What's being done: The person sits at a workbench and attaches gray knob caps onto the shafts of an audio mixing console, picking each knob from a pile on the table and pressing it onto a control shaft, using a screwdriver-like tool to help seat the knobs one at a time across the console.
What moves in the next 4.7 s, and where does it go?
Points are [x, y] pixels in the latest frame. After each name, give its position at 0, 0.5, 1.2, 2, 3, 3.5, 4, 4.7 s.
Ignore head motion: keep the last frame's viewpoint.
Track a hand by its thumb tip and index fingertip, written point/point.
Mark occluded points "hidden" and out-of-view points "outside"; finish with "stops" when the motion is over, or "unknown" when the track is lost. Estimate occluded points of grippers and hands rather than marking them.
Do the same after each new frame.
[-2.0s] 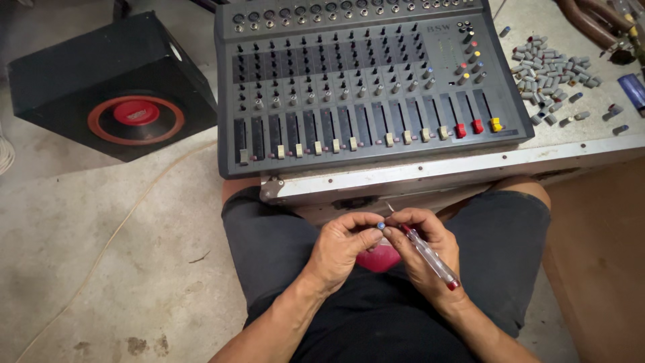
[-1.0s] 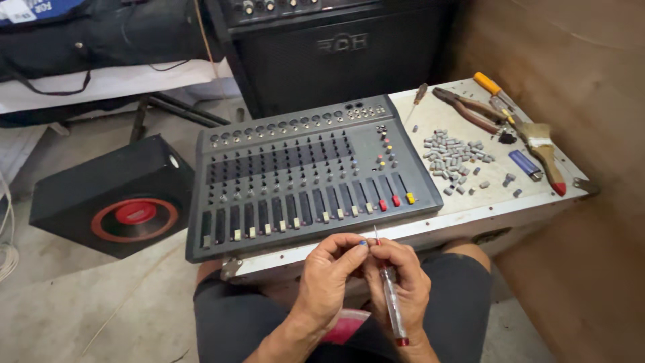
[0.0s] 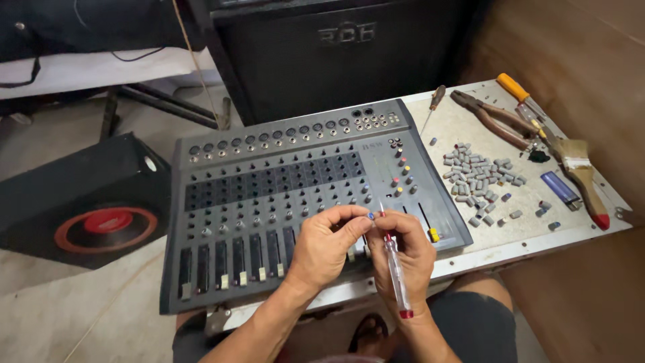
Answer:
clear screwdriver with red cap: [394, 268] [403, 271] [393, 263] [395, 265] [396, 263] [396, 261] [395, 259] [423, 256]
left hand: [367, 223]/[370, 217] [369, 223]/[374, 224] [333, 192]/[337, 182] [346, 197]/[348, 192] [346, 196]/[346, 194] [349, 194]/[348, 191] [359, 189]/[358, 188] [344, 189]/[338, 190]
right hand: [371, 229]/[382, 221] [374, 233]/[387, 225] [373, 226]/[380, 220] [376, 228]/[381, 223] [379, 227]/[383, 222] [379, 226]/[383, 222] [378, 226]/[382, 221] [410, 226]/[409, 213]

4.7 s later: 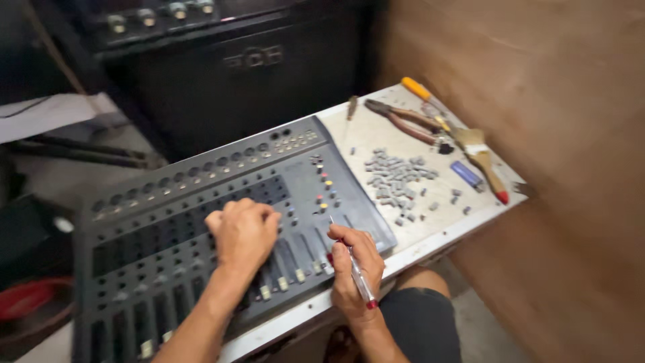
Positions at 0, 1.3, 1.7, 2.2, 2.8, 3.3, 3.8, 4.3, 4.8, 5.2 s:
clear screwdriver with red cap: [356, 270] [373, 215] [374, 214] [380, 211] [329, 252] [331, 245] [337, 249] [345, 247] [349, 250] [346, 244]
gray knob cap with blue top: [353, 150] hidden hidden hidden hidden hidden [275, 253] [269, 253] hidden hidden
left hand: [276, 216]/[270, 217] [347, 160]/[347, 152] [347, 154]/[347, 158] [362, 171]/[357, 171] [276, 233]/[269, 235] [278, 258]/[276, 252] [274, 260]/[269, 250] [269, 259]/[267, 250] [266, 257]/[265, 248] [268, 254]/[267, 245]
right hand: [339, 243]/[336, 230] [361, 196]/[369, 189] [362, 198]/[369, 190] [367, 197]/[373, 190] [303, 235]/[304, 225] [301, 241]/[301, 240] [309, 245]/[311, 237] [316, 245]/[317, 239] [316, 248]/[316, 242] [314, 243]/[317, 235]

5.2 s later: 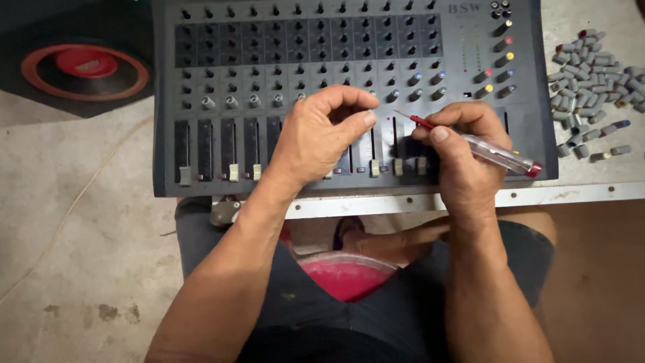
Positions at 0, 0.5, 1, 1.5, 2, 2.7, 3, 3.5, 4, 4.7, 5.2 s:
clear screwdriver with red cap: [480, 147] [491, 146] [488, 147] [490, 148] [497, 146] [489, 145] [482, 147] [452, 156] [456, 158] [446, 157] [451, 153]
gray knob cap with blue top: hidden hidden hidden hidden hidden hidden hidden [375, 121] [365, 112] [373, 121] [380, 132]
left hand: [370, 118]/[372, 106] [380, 118]/[379, 105] [379, 119]/[378, 106] [380, 121]/[379, 108] [385, 126]/[385, 113] [376, 119]/[375, 106] [374, 117]/[373, 105] [370, 126]/[371, 118] [358, 119]/[363, 110] [365, 122]/[374, 118] [374, 141]/[377, 125]
right hand: [438, 129]/[442, 120] [451, 129]/[456, 119] [448, 129]/[451, 125] [448, 128]/[453, 126] [457, 129]/[462, 123] [449, 125]/[453, 121] [442, 128]/[443, 120] [414, 146]/[410, 135] [417, 141]/[415, 131] [403, 148]/[402, 134] [407, 142]/[405, 137]

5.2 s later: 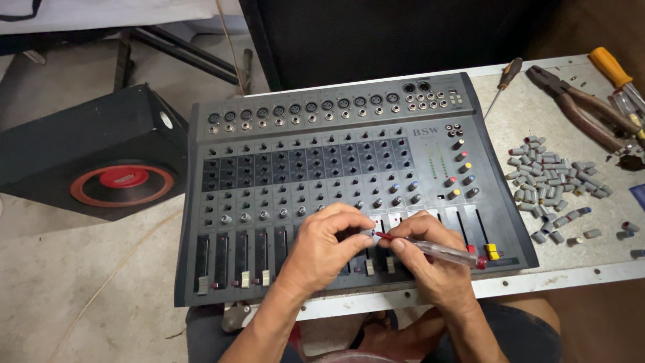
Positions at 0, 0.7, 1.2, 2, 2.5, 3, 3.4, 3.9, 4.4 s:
clear screwdriver with red cap: [435, 249] [457, 247] [456, 247] [456, 245] [441, 246] [453, 242] [456, 243] [452, 248] [449, 250]
left hand: [367, 242]/[368, 228] [370, 240]/[369, 226] [369, 239]/[373, 224] [367, 236]/[368, 223] [364, 233]/[370, 224] [360, 229]/[370, 221] [370, 238]/[373, 219] [369, 243]/[371, 230] [369, 231]/[372, 223]
right hand: [396, 241]/[394, 237] [425, 237]/[422, 237] [422, 237]/[420, 237] [421, 234]/[419, 235] [406, 235]/[404, 238] [420, 230]/[416, 237] [423, 231]/[417, 236] [415, 236]/[410, 239] [411, 237]/[402, 231]

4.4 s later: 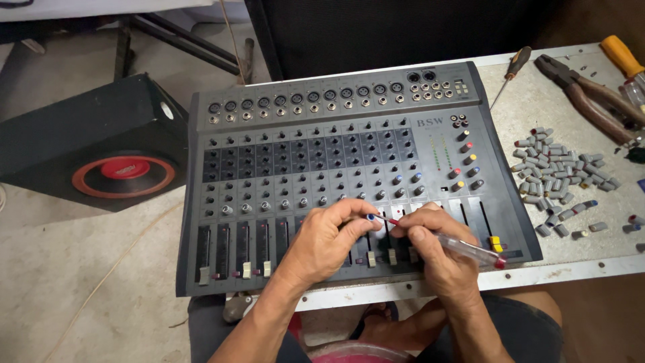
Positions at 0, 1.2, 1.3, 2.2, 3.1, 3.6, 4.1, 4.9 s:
clear screwdriver with red cap: [451, 243] [454, 233] [453, 233] [455, 238] [441, 238] [444, 239] [443, 241] [466, 240]
gray knob cap with blue top: [370, 218] [372, 224] [372, 224] [375, 224] [377, 226] [380, 228] [376, 232] [376, 224]
left hand: [370, 224]/[373, 216] [370, 230]/[370, 218] [371, 231]/[372, 219] [371, 228]/[374, 218] [373, 231]/[379, 220] [376, 231]/[381, 221] [374, 236]/[377, 222] [374, 230]/[377, 219]
right hand: [413, 230]/[404, 224] [408, 229]/[411, 225] [408, 230]/[411, 226] [407, 230]/[410, 230] [394, 232]/[397, 229] [393, 232]/[396, 232] [393, 235]/[398, 234] [416, 231]/[419, 230]

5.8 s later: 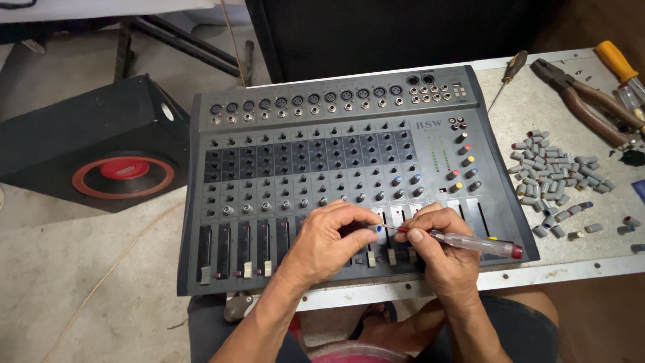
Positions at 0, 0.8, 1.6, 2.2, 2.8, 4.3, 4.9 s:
clear screwdriver with red cap: [464, 241] [450, 244] [460, 242] [439, 226] [435, 225] [435, 226] [470, 247]
gray knob cap with blue top: [376, 229] [374, 226] [367, 215] hidden hidden hidden hidden
left hand: [373, 237]/[375, 222] [371, 232]/[373, 218] [361, 218]/[366, 210] [363, 185]/[366, 177] [375, 180]/[379, 173] [370, 181]/[374, 179] [371, 185]/[382, 182]
right hand: [412, 231]/[415, 231] [400, 234]/[402, 232] [423, 229]/[416, 227] [409, 205]/[408, 197] [406, 204]/[406, 197] [406, 204]/[406, 196] [443, 217]/[443, 209]

